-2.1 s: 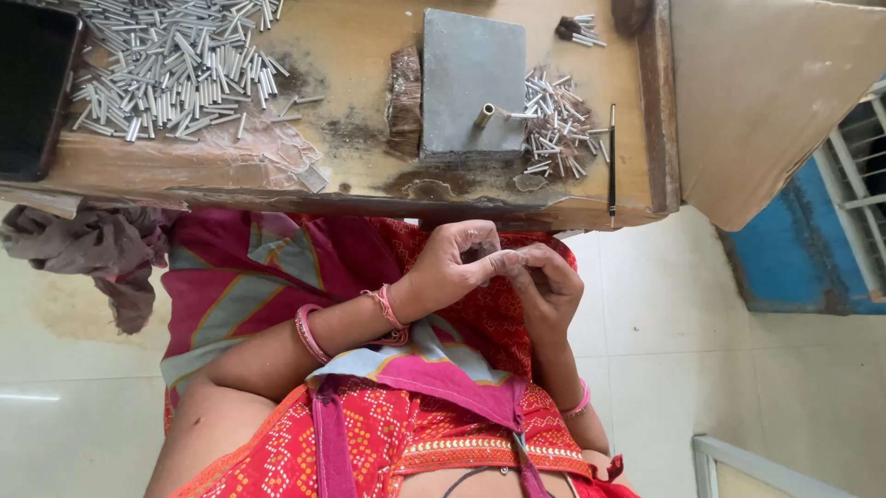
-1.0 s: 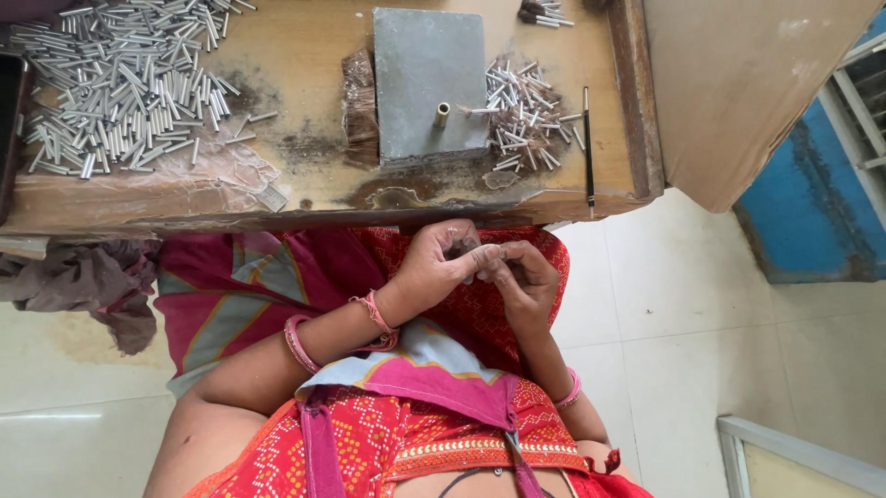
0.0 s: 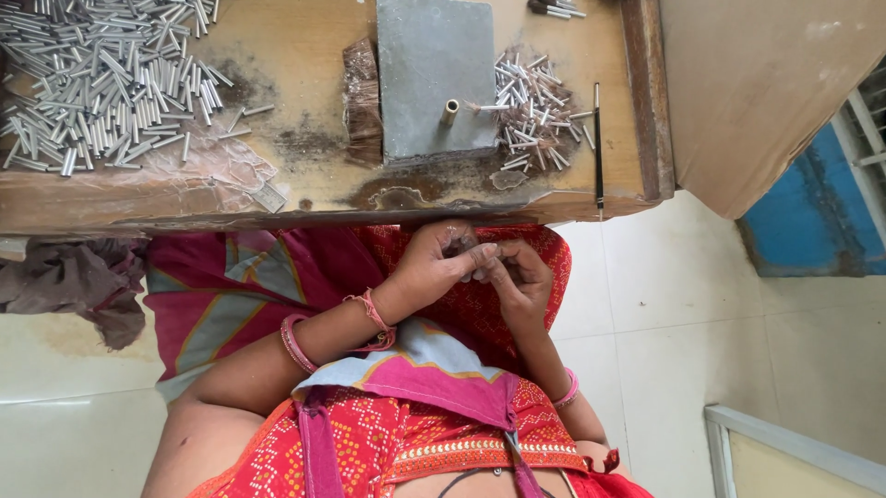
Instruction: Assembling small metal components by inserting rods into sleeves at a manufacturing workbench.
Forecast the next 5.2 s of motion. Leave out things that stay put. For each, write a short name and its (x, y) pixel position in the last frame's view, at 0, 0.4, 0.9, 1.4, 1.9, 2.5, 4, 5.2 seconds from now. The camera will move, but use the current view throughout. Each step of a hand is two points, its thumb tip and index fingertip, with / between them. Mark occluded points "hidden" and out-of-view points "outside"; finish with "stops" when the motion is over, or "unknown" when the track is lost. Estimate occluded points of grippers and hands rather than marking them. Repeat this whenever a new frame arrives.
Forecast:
small metal sleeve with brown bristle tuft: hidden hidden (506, 257) (504, 253) (486, 267) hidden (414, 149) (455, 223)
left hand: (491, 250)/(473, 264) (489, 259)/(475, 272) (500, 262)/(487, 265) (500, 255)/(483, 267) (484, 298)/(462, 273) (394, 158)/(367, 96) (385, 128)/(376, 98) (427, 224)/(433, 220)
right hand: (492, 259)/(491, 257) (492, 266)/(496, 263) (504, 261)/(513, 258) (500, 257)/(511, 258) (496, 279)/(497, 271) (474, 121)/(474, 88) (432, 138)/(435, 137) (455, 240)/(450, 228)

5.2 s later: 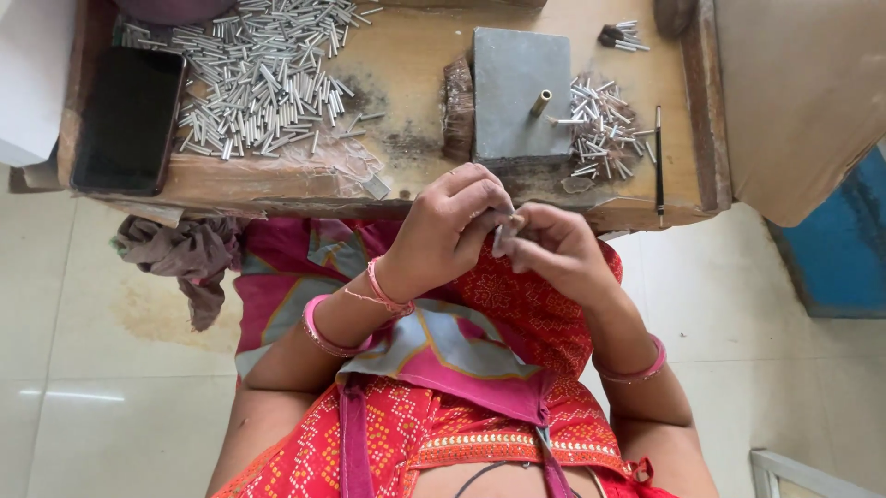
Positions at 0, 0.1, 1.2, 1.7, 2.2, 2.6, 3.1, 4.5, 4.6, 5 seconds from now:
small metal sleeve with brown bristle tuft: (514, 220) (510, 218) (445, 175) (485, 204) (494, 204) (538, 200) hidden (541, 229) (542, 230) (544, 237)
left hand: (493, 216)/(500, 210) (492, 211)/(499, 205) (429, 171)/(425, 168) (449, 173)/(451, 165) (450, 155)/(457, 138) (523, 206)/(533, 194) (526, 233)/(540, 218) (532, 234)/(524, 230) stops
right hand: (510, 240)/(506, 230) (502, 249)/(503, 233) (463, 176)/(462, 151) (493, 205)/(495, 195) (503, 202)/(507, 195) (552, 203)/(543, 201) (556, 234)/(546, 212) (550, 233)/(553, 228) (551, 233)/(553, 227) (555, 241)/(559, 229)

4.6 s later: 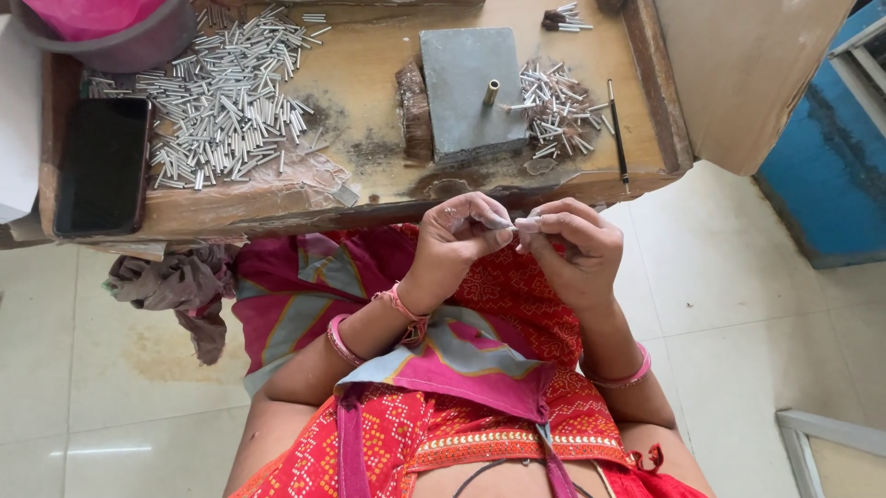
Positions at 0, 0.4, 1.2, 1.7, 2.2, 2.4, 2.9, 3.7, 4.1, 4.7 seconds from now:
small metal sleeve with brown bristle tuft: (515, 228) (518, 234) (523, 236) (526, 242) (529, 249) (529, 253) (533, 255) (539, 255) stops
left hand: (507, 234)/(498, 230) (508, 234)/(505, 235) (516, 240)/(507, 232) (517, 244)/(511, 242) (521, 245)/(510, 254) (523, 251)/(513, 255) (530, 260)/(515, 256) (532, 253)/(522, 254) (533, 251)/(523, 252) (543, 257)/(532, 256)
right hand: (525, 230)/(525, 223) (529, 237)/(530, 225) (529, 239)/(540, 232) (526, 247)/(541, 229) (533, 246)/(541, 243) (529, 252)/(539, 246) (535, 256)/(543, 249) (545, 258)/(551, 251) (545, 254)/(546, 248) (551, 255)/(554, 249)

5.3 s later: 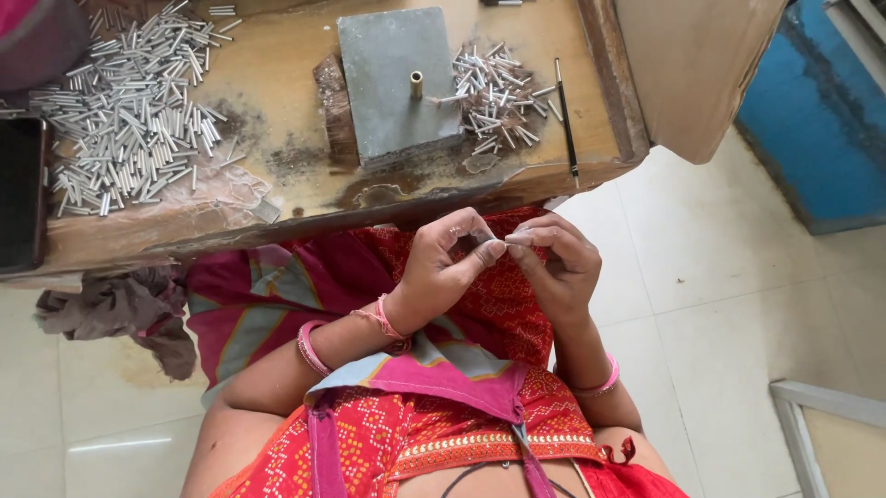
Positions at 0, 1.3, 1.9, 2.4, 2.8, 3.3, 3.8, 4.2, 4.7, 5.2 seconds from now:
small metal sleeve with brown bristle tuft: (507, 243) (443, 160) (393, 130) hidden hidden hidden hidden hidden hidden hidden
left hand: (501, 246)/(491, 247) (395, 189)/(381, 182) (382, 142)/(343, 94) (346, 132)/(351, 96) (365, 120)/(360, 110) (358, 139)/(361, 119) (342, 167)/(314, 109) (401, 236)/(413, 212) (417, 250)/(417, 246) (425, 240)/(423, 237)
right hand: (511, 246)/(515, 238) (462, 152)/(460, 159) (403, 133)/(397, 125) (375, 123)/(372, 110) (375, 114)/(372, 104) (401, 193)/(393, 186) (407, 199)/(403, 192) (463, 214)/(454, 204) (466, 233)/(458, 226) (473, 229)/(462, 231)

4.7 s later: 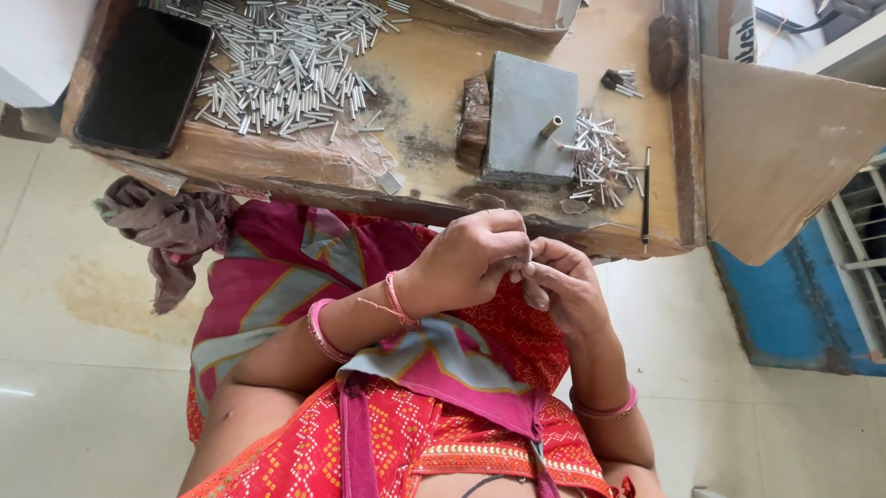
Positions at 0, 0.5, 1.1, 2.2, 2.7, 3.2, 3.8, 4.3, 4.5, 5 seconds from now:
small metal sleeve with brown bristle tuft: hidden hidden hidden hidden hidden (574, 202) (576, 138) (565, 135) (563, 134) (567, 140)
left hand: (511, 264)/(518, 260) (519, 258)/(522, 254) (539, 269)/(548, 261) (539, 253)/(544, 254) (551, 243)/(553, 250) (547, 146)/(569, 114) (559, 152)/(544, 131) (561, 153)/(549, 135) (561, 153)/(548, 136) (555, 158)/(550, 138)
right hand: (532, 265)/(526, 256) (536, 263)/(524, 262) (509, 284)/(504, 291) (542, 264)/(559, 253) (563, 247)/(568, 241) (590, 188)/(591, 186) (593, 139)/(591, 136) (576, 129)/(575, 125) (571, 135)/(571, 125) (568, 154)/(616, 111)

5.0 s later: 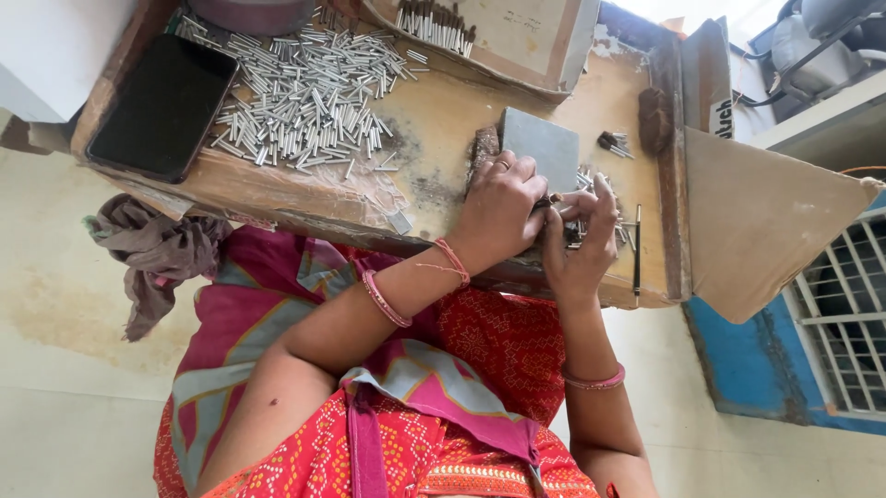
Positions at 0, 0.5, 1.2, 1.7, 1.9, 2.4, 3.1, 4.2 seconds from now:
right hand: (552, 211)/(597, 177) (555, 210)/(572, 183) (553, 212)/(560, 191) (553, 215)/(558, 198) (555, 218)/(559, 199) (551, 217)/(562, 187) stops

